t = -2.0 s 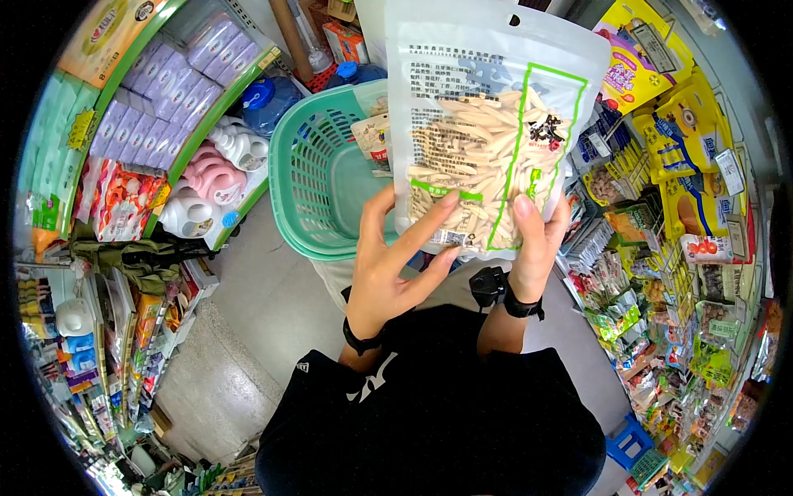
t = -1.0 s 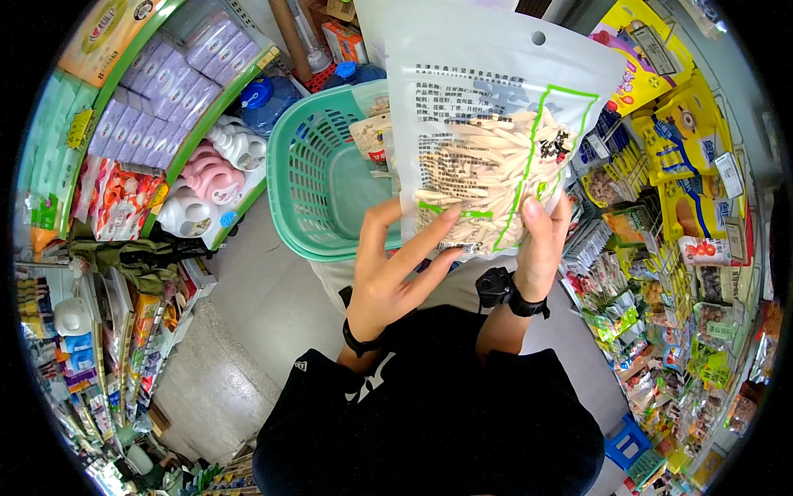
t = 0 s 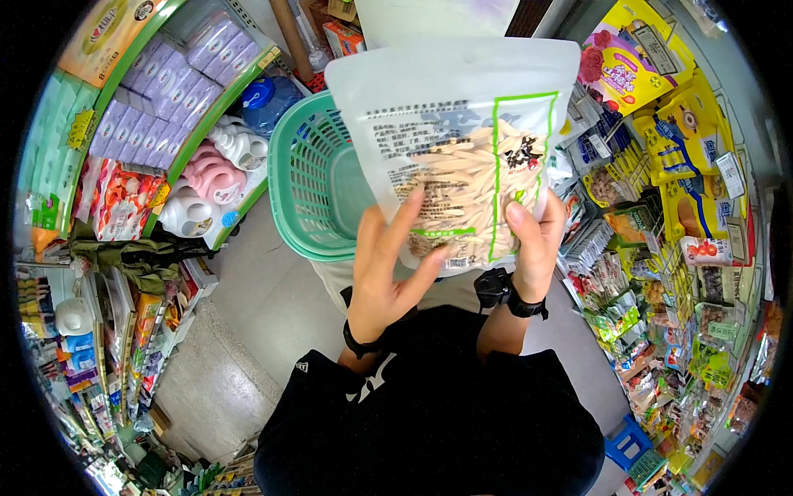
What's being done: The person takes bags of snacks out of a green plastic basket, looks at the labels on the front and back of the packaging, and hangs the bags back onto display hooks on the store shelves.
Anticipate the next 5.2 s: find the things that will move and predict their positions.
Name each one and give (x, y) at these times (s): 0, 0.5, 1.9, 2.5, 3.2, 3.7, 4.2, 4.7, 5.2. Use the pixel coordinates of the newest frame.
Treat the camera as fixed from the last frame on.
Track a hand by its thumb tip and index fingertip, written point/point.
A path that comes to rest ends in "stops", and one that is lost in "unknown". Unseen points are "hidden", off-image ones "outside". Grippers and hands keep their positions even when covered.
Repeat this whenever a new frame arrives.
translucent bag of white sunflower seeds: (461, 159) (456, 158) (518, 146) (636, 182) (691, 223) (715, 207) (730, 274) (731, 280) (757, 270)
left hand: (441, 243)/(418, 187) (430, 233)/(398, 174) (487, 216)/(465, 142) (596, 236)/(609, 166) (644, 281)/(656, 214) (682, 260)/(689, 226) (654, 337)/(697, 299) (683, 297)/(728, 241) (726, 286)/(731, 248)
right hand: (508, 204)/(507, 173) (499, 206)/(500, 175) (557, 190)/(566, 150) (645, 237)/(651, 203) (694, 277)/(698, 246) (695, 291)/(725, 264) (695, 301)/(701, 282) (703, 318)/(715, 305) (730, 309)/(746, 295)

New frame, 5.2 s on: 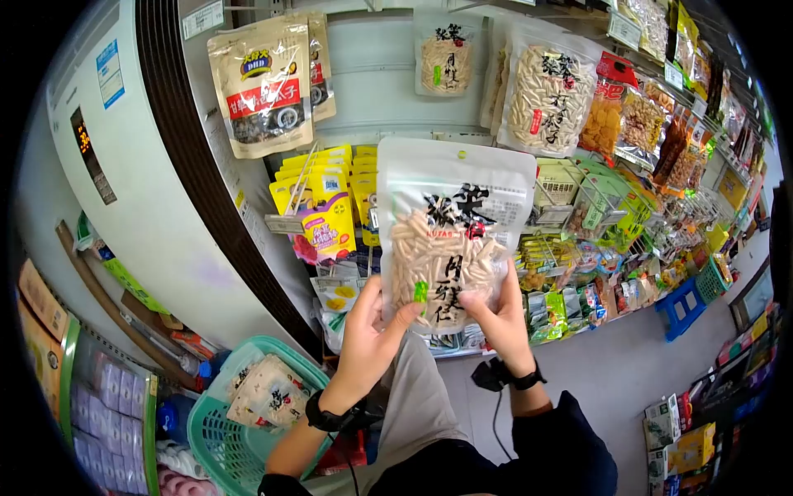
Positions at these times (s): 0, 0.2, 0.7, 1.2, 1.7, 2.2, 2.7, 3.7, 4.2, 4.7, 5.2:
translucent bag of white sunflower seeds: (451, 236) (465, 199) (498, 82) (495, 64) (497, 65) (503, 69) (512, 78) (491, 73) (474, 63) (462, 58) (452, 57)
left hand: (420, 305)/(403, 277) (430, 256)/(421, 233) (472, 126)/(459, 111) (472, 101)/(465, 90) (476, 99)/(472, 90) (484, 101)/(477, 94) (483, 101)/(478, 93) (457, 124)/(458, 110) (415, 163)/(415, 147) (422, 189)/(427, 181) (424, 205)/(431, 196)
right hand: (464, 291)/(486, 246) (476, 266)/(492, 211) (523, 136)/(523, 103) (526, 112)/(523, 82) (531, 110)/(526, 83) (542, 105)/(532, 83) (542, 111)/(538, 87) (507, 127)/(497, 118) (497, 108)/(487, 106) (485, 89)/(472, 92) (470, 89)/(460, 92)

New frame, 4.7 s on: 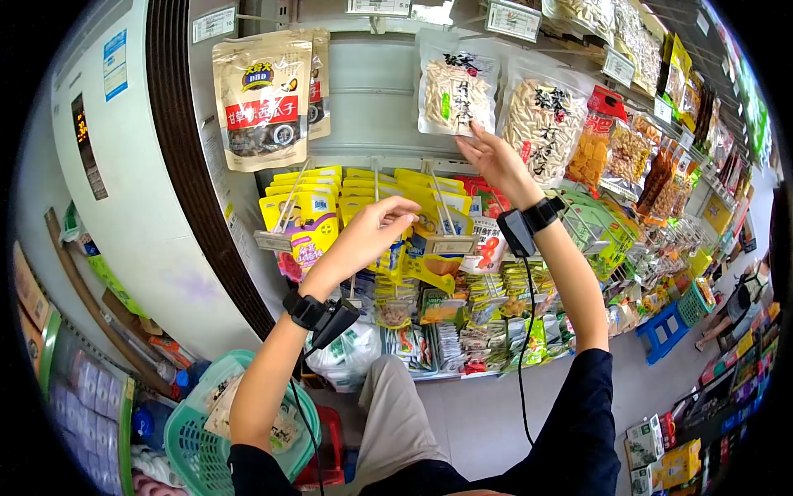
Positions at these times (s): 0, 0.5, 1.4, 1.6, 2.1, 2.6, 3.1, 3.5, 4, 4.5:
left hand: (413, 216)/(417, 208) (413, 232)/(420, 223) (280, 350)/(278, 317) (242, 361)/(242, 337) (174, 433)/(173, 420) (155, 472)/(151, 460) (234, 483)/(228, 475) (230, 478)/(225, 468) (229, 422)/(223, 416) (242, 428)/(239, 429)
right hand: (479, 121)/(466, 123) (463, 118)/(453, 120) (452, 128)/(437, 121) (417, 167)/(400, 160) (330, 292)/(319, 289) (278, 356)/(272, 354) (269, 413)/(261, 407) stops

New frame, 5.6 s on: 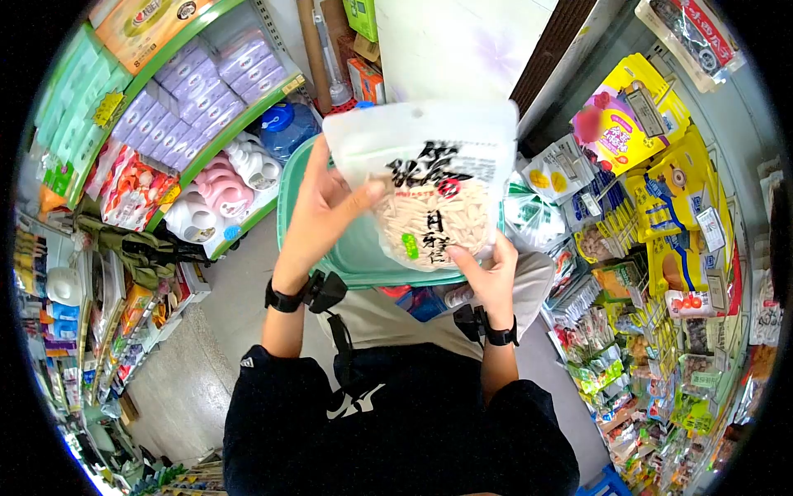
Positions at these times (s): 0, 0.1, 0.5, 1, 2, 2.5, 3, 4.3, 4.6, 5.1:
translucent bag of white sunflower seeds: (428, 186) (441, 174) (454, 167) (472, 176) (480, 177) stops
left hand: (385, 181)/(358, 118) (394, 208)/(373, 144) (427, 240)/(416, 194) (434, 254)/(419, 201) (438, 257)/(423, 202) (440, 254)/(424, 202) (440, 254)/(422, 201) (437, 259)/(418, 204) stops
right hand: (449, 248)/(460, 221) (457, 242)/(469, 214) (471, 238)/(487, 208) (482, 261)/(501, 225) unknown

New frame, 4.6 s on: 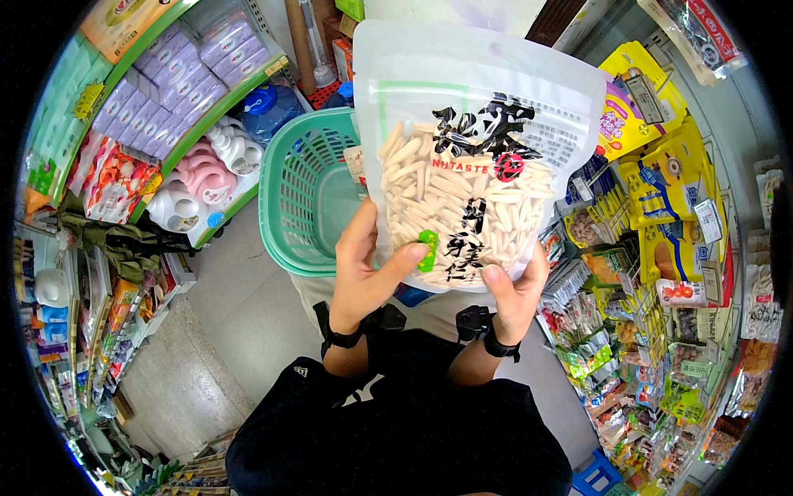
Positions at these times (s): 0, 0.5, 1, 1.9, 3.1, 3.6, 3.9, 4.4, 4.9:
translucent bag of white sunflower seeds: (470, 160) (471, 160) (485, 157) stops
left hand: (425, 245)/(404, 186) (424, 245)/(403, 188) (439, 259)/(418, 188) (439, 254)/(424, 191) stops
right hand: (481, 268)/(503, 217) (482, 265)/(492, 228) (494, 263)/(503, 232) stops

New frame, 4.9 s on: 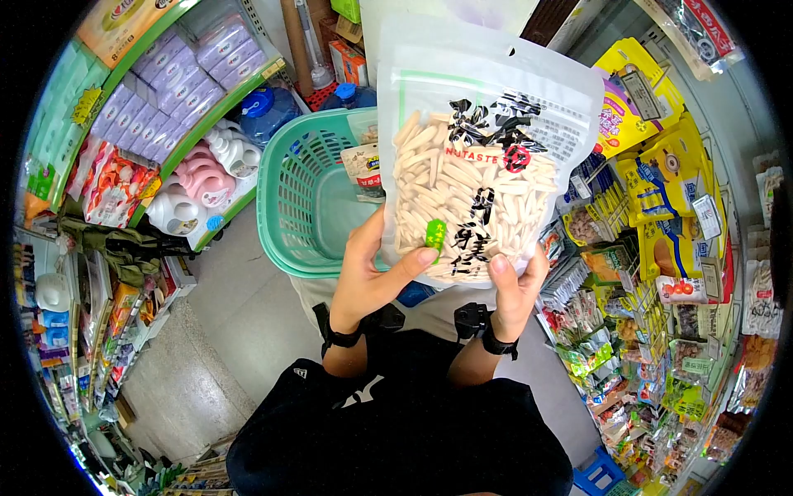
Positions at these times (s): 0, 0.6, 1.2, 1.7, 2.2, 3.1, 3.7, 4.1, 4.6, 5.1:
translucent bag of white sunflower seeds: (480, 154) (478, 152) (472, 156) (474, 161) (470, 162) (462, 160) (466, 154) (476, 148) (477, 151) (483, 144)
right hand: (490, 257)/(497, 227) (475, 271)/(497, 224) (469, 270)/(494, 226) (472, 279)/(505, 219) (449, 312)/(511, 208) (456, 298)/(475, 254) (461, 298)/(471, 272) (466, 295)/(470, 279) (470, 292)/(472, 281) (482, 277)/(556, 201)

